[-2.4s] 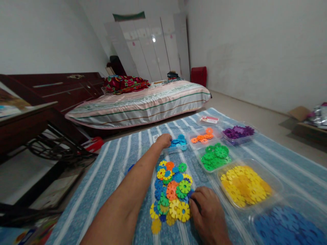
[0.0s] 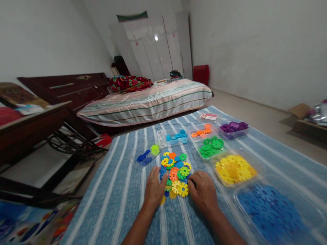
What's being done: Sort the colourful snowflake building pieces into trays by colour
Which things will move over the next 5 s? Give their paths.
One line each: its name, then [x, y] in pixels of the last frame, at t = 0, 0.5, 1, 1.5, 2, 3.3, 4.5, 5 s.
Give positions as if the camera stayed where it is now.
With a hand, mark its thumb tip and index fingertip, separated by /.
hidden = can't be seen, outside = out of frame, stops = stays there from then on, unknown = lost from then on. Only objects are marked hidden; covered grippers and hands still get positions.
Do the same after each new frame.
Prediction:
pile of mixed-colour snowflake pieces: [175, 175] [177, 174] [177, 177] [176, 180] [174, 180] [177, 194] [177, 190] [177, 191]
left hand: [166, 174]/[163, 169] [173, 181]/[170, 173] [167, 181]/[168, 173] [164, 179]/[166, 173] [159, 177]/[162, 171] [158, 176]/[161, 170] [172, 171]/[173, 169] [176, 170]/[173, 166]
right hand: [191, 180]/[189, 183] [191, 181]/[190, 184] [187, 186]/[186, 190] [188, 180]/[187, 181] [176, 179]/[177, 172] [159, 165]/[163, 158] [176, 185]/[183, 179] [176, 190]/[180, 179]

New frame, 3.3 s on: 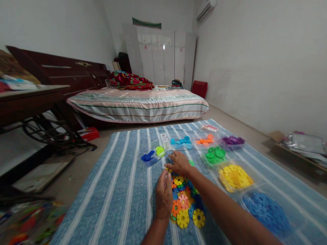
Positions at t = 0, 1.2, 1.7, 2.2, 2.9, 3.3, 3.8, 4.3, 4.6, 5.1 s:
pile of mixed-colour snowflake pieces: [184, 196] [184, 189] [182, 189] [184, 190] [185, 199] stops
left hand: [168, 175]/[169, 170] [182, 171]/[180, 171] [185, 172]/[180, 168] [178, 175]/[175, 170] [176, 182]/[174, 177] [172, 184]/[172, 181] [179, 191]/[178, 184] [176, 191]/[177, 182] [180, 191]/[181, 182] [181, 192]/[181, 183]
right hand: [166, 166]/[169, 160] [186, 186]/[190, 181] [186, 191]/[188, 181] [191, 186]/[188, 181] [195, 195]/[191, 196] [195, 195]/[192, 195] [192, 201]/[188, 201] [196, 196]/[193, 200] [196, 194]/[193, 197] [196, 192]/[194, 197]

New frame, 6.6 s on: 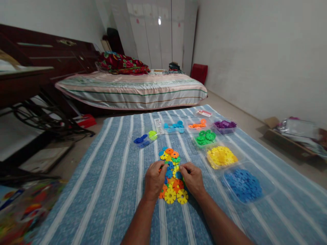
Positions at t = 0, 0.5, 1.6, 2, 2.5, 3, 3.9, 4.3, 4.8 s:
green snowflake piece: hidden hidden [177, 161] [177, 161] [174, 161] [173, 161] [186, 178] [187, 179] [189, 180]
left hand: [166, 165]/[167, 165] [168, 166]/[169, 168] [157, 164]/[159, 164] stops
right hand: [182, 167]/[179, 173] [180, 170]/[178, 165] [179, 164]/[180, 165] [176, 165]/[178, 159] [175, 164]/[175, 162] [173, 163]/[173, 165] [185, 172]/[184, 169] [190, 180]/[187, 177] [195, 177]/[188, 176]

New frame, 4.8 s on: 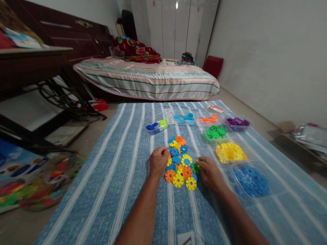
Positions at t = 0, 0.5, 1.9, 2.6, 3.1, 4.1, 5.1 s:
right hand: [201, 166]/[194, 164] [196, 172]/[194, 168] [195, 158]/[192, 161] [187, 171]/[184, 168] [180, 177]/[177, 172] [191, 159]/[191, 158] [187, 162]/[193, 165]

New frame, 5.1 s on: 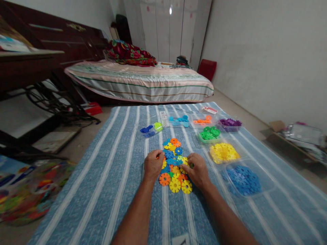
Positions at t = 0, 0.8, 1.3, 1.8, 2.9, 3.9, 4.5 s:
yellow snowflake piece: [175, 185] [175, 185] [175, 185] [174, 186] [221, 147] hidden hidden
right hand: [182, 164]/[188, 167] [210, 146]/[212, 151] [196, 160]/[197, 166] [178, 182]/[179, 174] [218, 143]/[217, 145] [179, 180]/[180, 179] [184, 174]/[184, 177]

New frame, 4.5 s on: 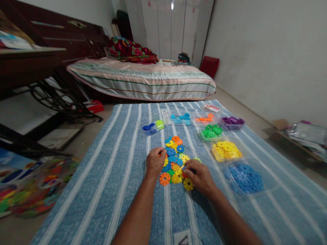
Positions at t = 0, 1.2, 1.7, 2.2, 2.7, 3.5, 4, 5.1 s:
orange snowflake piece: [185, 174] [188, 168] [183, 166] [203, 114] hidden hidden hidden hidden
right hand: [186, 171]/[186, 174] [189, 163]/[188, 170] [182, 160]/[182, 166] [206, 110]/[207, 111] [186, 177]/[186, 177] [190, 183]/[188, 180] [192, 183]/[191, 184] [191, 182]/[193, 186]

